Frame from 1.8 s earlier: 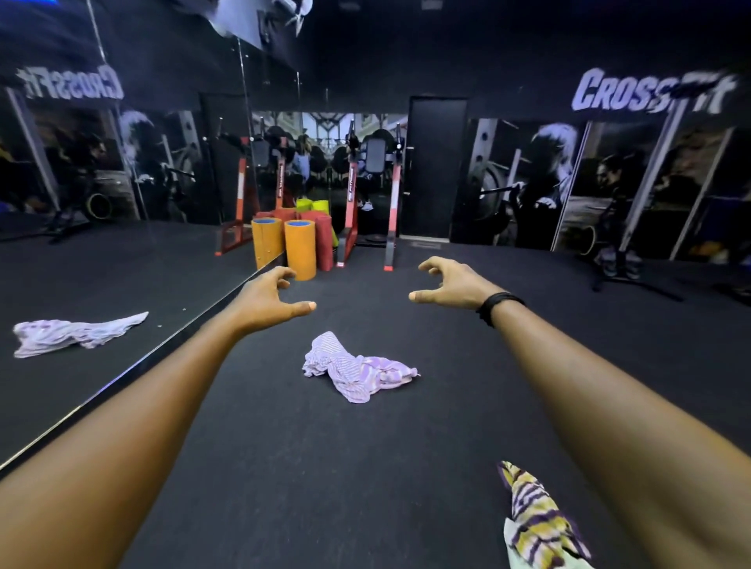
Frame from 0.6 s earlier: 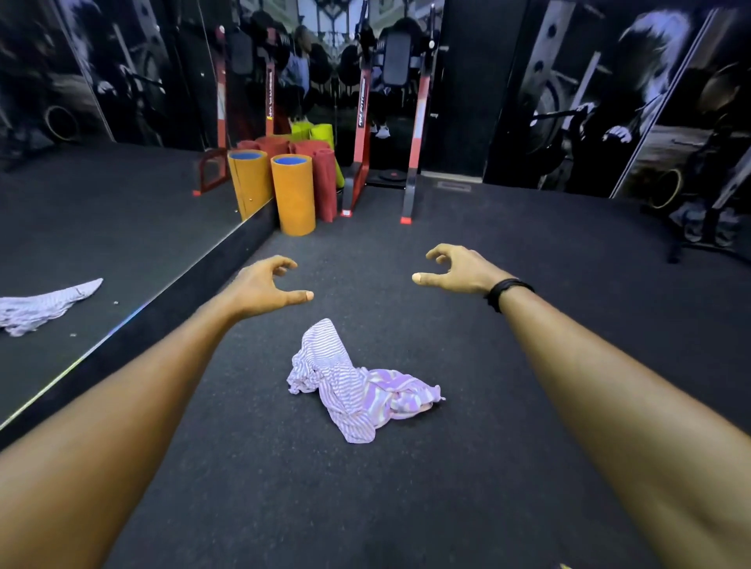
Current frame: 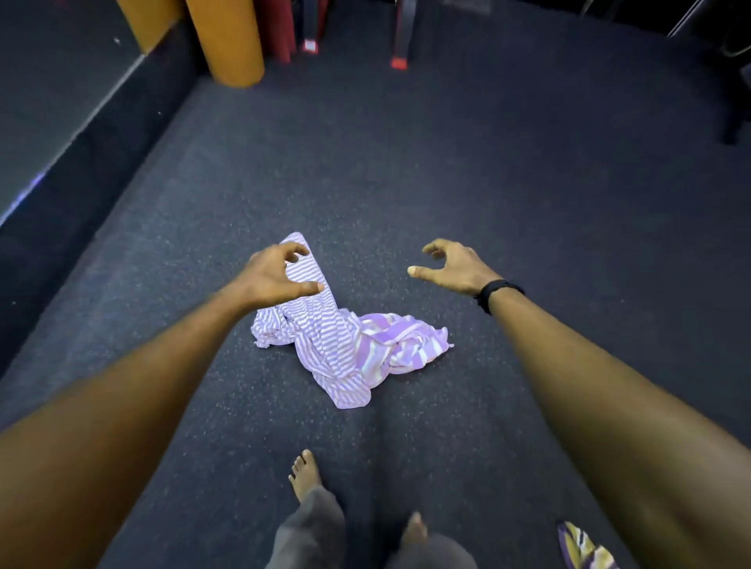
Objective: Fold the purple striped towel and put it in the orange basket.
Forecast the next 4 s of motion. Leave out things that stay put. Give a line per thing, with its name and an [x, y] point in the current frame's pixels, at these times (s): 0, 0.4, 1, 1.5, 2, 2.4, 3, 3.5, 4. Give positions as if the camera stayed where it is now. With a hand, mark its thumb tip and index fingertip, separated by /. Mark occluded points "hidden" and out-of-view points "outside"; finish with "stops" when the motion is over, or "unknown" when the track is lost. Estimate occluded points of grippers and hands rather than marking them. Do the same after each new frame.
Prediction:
purple narrow-striped towel: [317, 328] [317, 328] [316, 332] [318, 293] [292, 209] [227, 53] hidden hidden hidden
left hand: [326, 292]/[307, 259] [329, 317]/[320, 302] [322, 361]/[315, 352] [308, 290]/[295, 278] [139, 107]/[103, 78] unknown
right hand: [406, 272]/[423, 256] [361, 311]/[369, 304] [340, 364]/[352, 354] [351, 262]/[357, 263] outside outside unknown

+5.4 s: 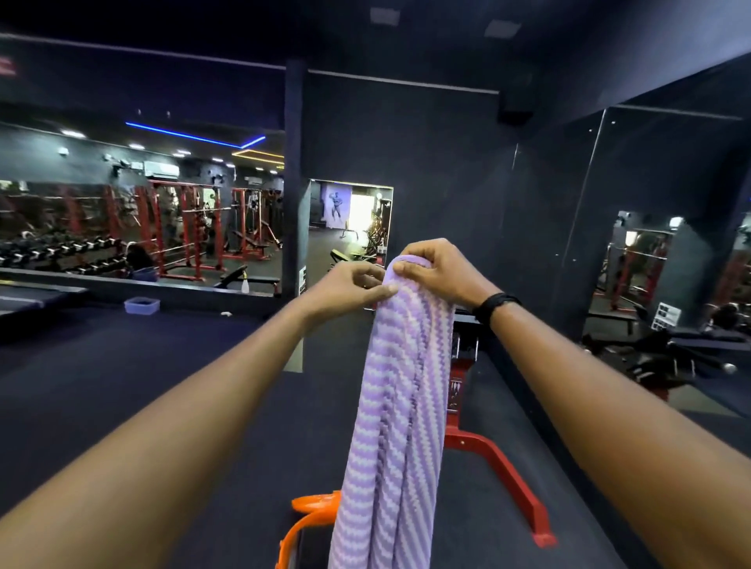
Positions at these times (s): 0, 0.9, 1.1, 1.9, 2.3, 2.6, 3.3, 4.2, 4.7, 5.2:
purple narrow-striped towel: [397, 422] [370, 334] [372, 321] [361, 324] [359, 327] [351, 327] [353, 326] [336, 323] [343, 335] [353, 314]
left hand: [393, 293]/[391, 290] [381, 264]/[377, 270] [359, 312]/[352, 310] [331, 312]/[324, 313] [343, 266]/[345, 270] [360, 272]/[359, 270] [361, 275]/[363, 266] [279, 255]/[284, 259] [307, 273]/[302, 279] [321, 266]/[319, 266]
right hand: [397, 267]/[399, 278] [380, 269]/[390, 272] [394, 242]/[405, 247] [381, 261]/[391, 261] [375, 262]/[385, 261] [365, 273]/[363, 274] [361, 274]/[361, 276] [410, 269]/[413, 267] [403, 277]/[402, 278] [403, 275]/[406, 284]

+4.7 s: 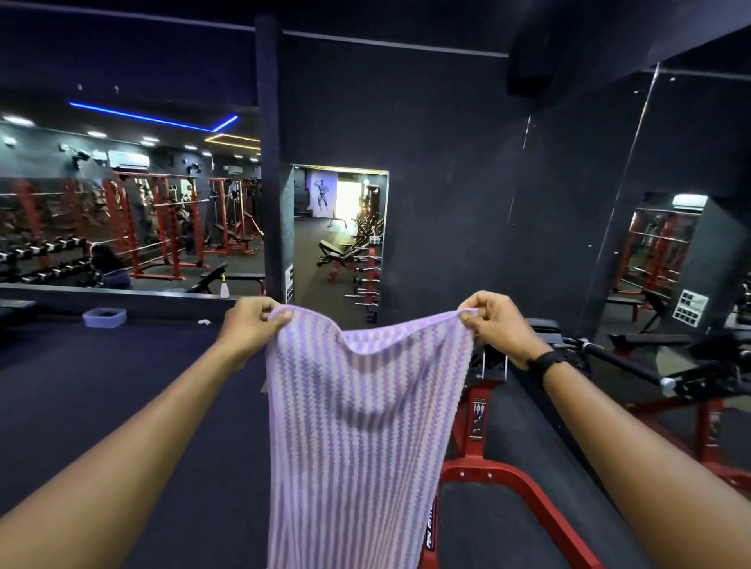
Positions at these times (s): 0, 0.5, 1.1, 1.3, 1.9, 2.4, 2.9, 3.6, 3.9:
purple narrow-striped towel: [361, 440] [378, 401] [392, 386] [401, 444] [394, 458] [379, 460] [389, 404] [387, 438] [379, 423]
left hand: [289, 319]/[281, 333] [315, 310]/[310, 311] [329, 346]/[326, 340] [316, 370]/[307, 381] [318, 379]/[315, 378] [309, 379]/[308, 378] [314, 314]/[307, 301] [303, 282]/[299, 285] [305, 296]/[298, 288]
right hand: [461, 320]/[460, 323] [465, 320]/[468, 334] [467, 340]/[452, 328] [488, 379]/[473, 367] [477, 374]/[471, 370] [469, 372]/[465, 377] [470, 311]/[461, 302] [475, 301]/[473, 301] [486, 277]/[481, 282]

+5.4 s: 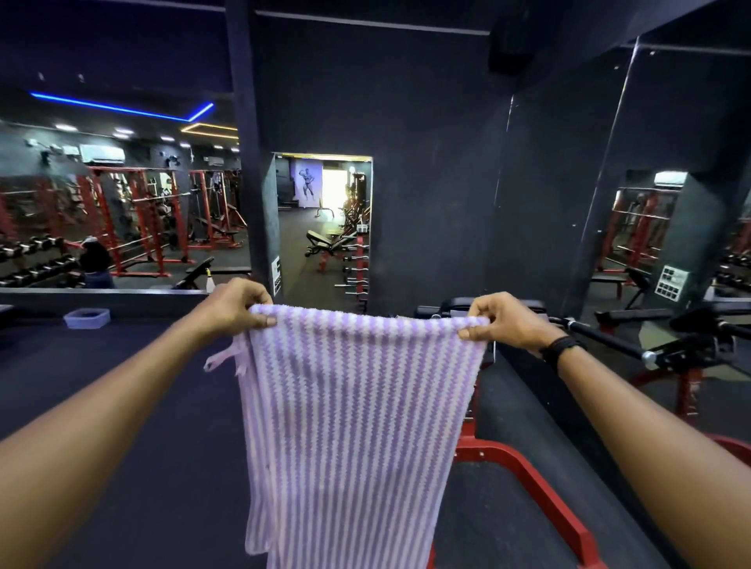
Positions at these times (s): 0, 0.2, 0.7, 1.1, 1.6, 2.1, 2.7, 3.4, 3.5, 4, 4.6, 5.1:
purple narrow-striped towel: [356, 434] [366, 435] [365, 405] [355, 400] [366, 388] [369, 407] [379, 428] [372, 390] [368, 371] [361, 364] [368, 328] [410, 451]
left hand: [271, 334]/[263, 328] [282, 275]/[280, 264] [290, 322]/[286, 328] [286, 313]/[280, 313] [276, 303]/[238, 280] [269, 329]/[268, 319] [301, 314]/[288, 322] [369, 305]/[371, 300] [368, 289]/[371, 277] [285, 239]/[291, 234] [271, 305]/[261, 307] [288, 429]/[276, 409]
right hand: [459, 344]/[475, 337] [467, 293]/[474, 283] [450, 330]/[439, 323] [455, 323]/[443, 319] [462, 291]/[471, 286] [471, 324]/[472, 310] [445, 301]/[474, 307] [416, 287]/[431, 273] [417, 302]/[444, 263] [431, 394]/[413, 374] [432, 285]/[438, 273] [413, 391]/[423, 376]

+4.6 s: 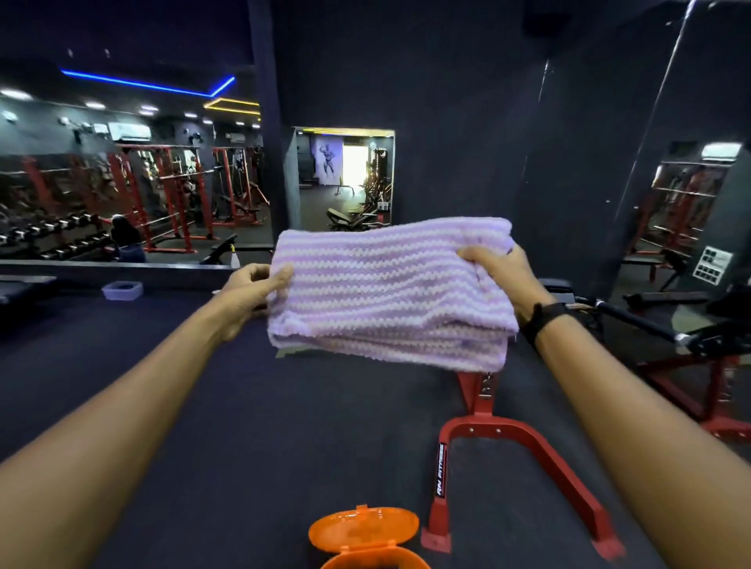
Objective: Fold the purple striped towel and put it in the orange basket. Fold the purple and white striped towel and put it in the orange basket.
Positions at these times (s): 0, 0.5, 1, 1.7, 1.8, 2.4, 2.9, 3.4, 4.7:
purple narrow-striped towel: [393, 293] [431, 416] [431, 525] outside outside outside [372, 561] hidden hidden
left hand: [297, 271]/[287, 274] [313, 392]/[301, 374] [305, 497]/[300, 480] outside outside outside [363, 540]/[355, 490] [386, 333]/[373, 303] unknown
right hand: [457, 254]/[464, 242] [434, 361]/[444, 347] [427, 491]/[438, 478] outside/[398, 567] outside outside [397, 518]/[405, 486] [472, 326]/[479, 305] unknown

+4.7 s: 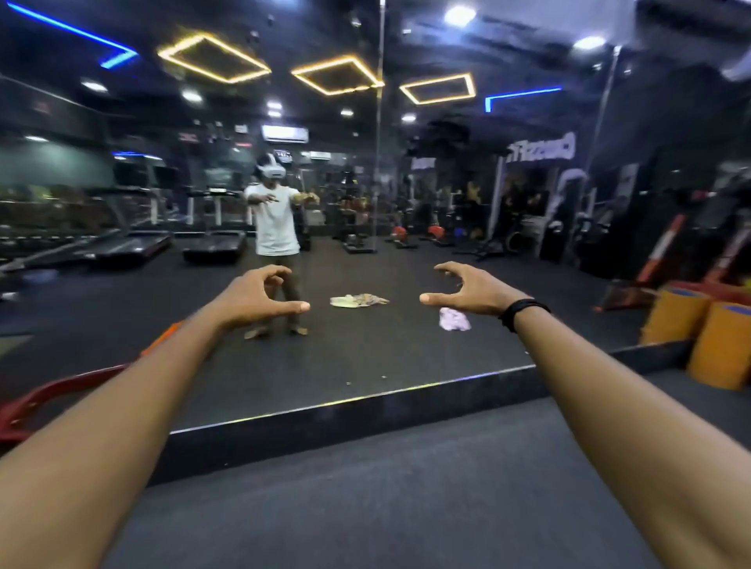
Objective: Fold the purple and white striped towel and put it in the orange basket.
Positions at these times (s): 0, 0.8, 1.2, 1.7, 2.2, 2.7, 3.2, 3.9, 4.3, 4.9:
left hand: [309, 312]/[293, 277] [645, 306]/[631, 283] [710, 300]/[707, 280] outside outside outside outside outside outside outside
right hand: [421, 300]/[433, 270] outside outside outside outside outside outside outside outside outside

